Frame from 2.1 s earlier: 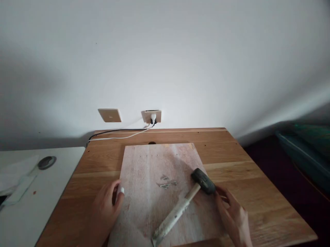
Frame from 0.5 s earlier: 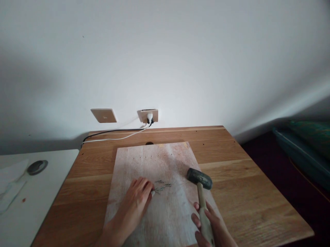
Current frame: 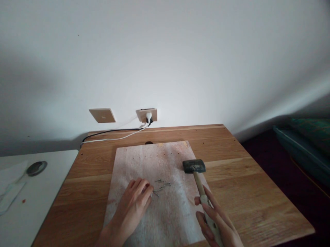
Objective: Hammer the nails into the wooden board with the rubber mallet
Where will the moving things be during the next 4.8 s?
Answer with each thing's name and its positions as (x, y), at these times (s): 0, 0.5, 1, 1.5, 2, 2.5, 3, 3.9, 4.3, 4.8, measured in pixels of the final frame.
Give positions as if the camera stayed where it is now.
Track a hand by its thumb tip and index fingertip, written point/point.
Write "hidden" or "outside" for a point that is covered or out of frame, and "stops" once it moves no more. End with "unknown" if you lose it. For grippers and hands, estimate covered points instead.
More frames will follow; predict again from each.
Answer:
rubber mallet: (203, 196) (198, 198) (192, 203) (192, 203) (205, 198) (204, 198) (196, 201) stops
small metal nail: (155, 193) (156, 193) (155, 194) (155, 193) (155, 193) (155, 193) (155, 193) (156, 192) (156, 191) (157, 179)
left hand: (144, 192)/(152, 193) (144, 194)/(155, 191) (144, 193)/(153, 191) (144, 194)/(153, 191) (143, 194)/(152, 194) (142, 193)/(152, 192) (143, 194)/(153, 194) (146, 196)/(150, 198) (147, 193)/(152, 197) (151, 180)/(157, 181)
right hand: (202, 201)/(198, 188) (194, 204)/(193, 188) (192, 206)/(191, 188) (195, 204)/(189, 191) (198, 201)/(195, 196) (205, 199)/(199, 192) (196, 208)/(193, 189) (194, 207)/(193, 193) stops

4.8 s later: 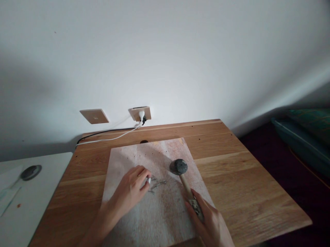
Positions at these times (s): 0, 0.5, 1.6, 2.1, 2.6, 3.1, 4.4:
small metal nail: (151, 178) (169, 152) (172, 153) stops
left hand: (145, 179)/(150, 180) (166, 153)/(170, 152) (173, 151)/(175, 152) stops

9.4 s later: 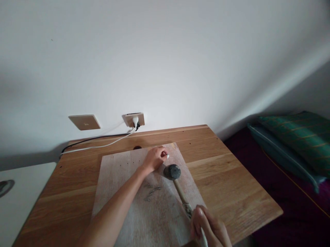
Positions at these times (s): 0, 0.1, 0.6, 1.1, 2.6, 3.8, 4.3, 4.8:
rubber mallet: (185, 202) (185, 202) (185, 202) (185, 202) (184, 177) stops

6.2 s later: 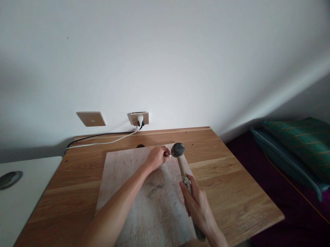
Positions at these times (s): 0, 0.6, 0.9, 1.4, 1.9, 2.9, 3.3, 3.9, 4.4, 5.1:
rubber mallet: (185, 178) (191, 186) (191, 186) (191, 186) (191, 186) (179, 176) (178, 179) (182, 183) (184, 190) (185, 189)
small metal nail: hidden hidden hidden (159, 165) (163, 156) stops
left hand: (166, 156)/(170, 157) (167, 158)/(169, 153) (148, 181)/(151, 181) (156, 166)/(161, 164) (161, 155)/(164, 156) (159, 157)/(165, 149) (159, 157)/(165, 149) (156, 164)/(162, 154) (151, 188)/(156, 191) (153, 156)/(158, 156)
right hand: (181, 181)/(180, 179) (188, 190)/(186, 189) (188, 190)/(185, 189) (188, 190)/(186, 188) (188, 189)/(185, 186) (176, 180)/(174, 177) (175, 183)/(173, 178) (179, 188)/(178, 182) (181, 196)/(179, 189) (183, 195)/(181, 188)

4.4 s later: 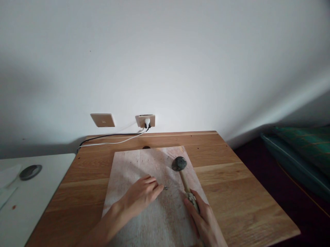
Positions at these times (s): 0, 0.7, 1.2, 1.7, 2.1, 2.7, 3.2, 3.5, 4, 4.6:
rubber mallet: (189, 193) (190, 192) (190, 192) (190, 192) (179, 180) (176, 179) (176, 178) (182, 183) (193, 196) (193, 196)
left hand: (156, 188)/(161, 192) (159, 158)/(163, 157) (159, 159)/(163, 159) (160, 159)/(164, 158) (158, 159)/(164, 153) (157, 159)/(163, 152) (157, 159)/(163, 152) (158, 159)/(163, 152) (162, 190)/(166, 189) (157, 175)/(164, 175)
right hand: (186, 198)/(183, 192) (187, 198)/(186, 191) (188, 198)/(188, 190) (188, 199)/(189, 189) (176, 185)/(176, 179) (174, 184)/(172, 179) (174, 183)/(172, 179) (179, 188)/(179, 182) (189, 199)/(188, 195) (190, 200)/(188, 195)

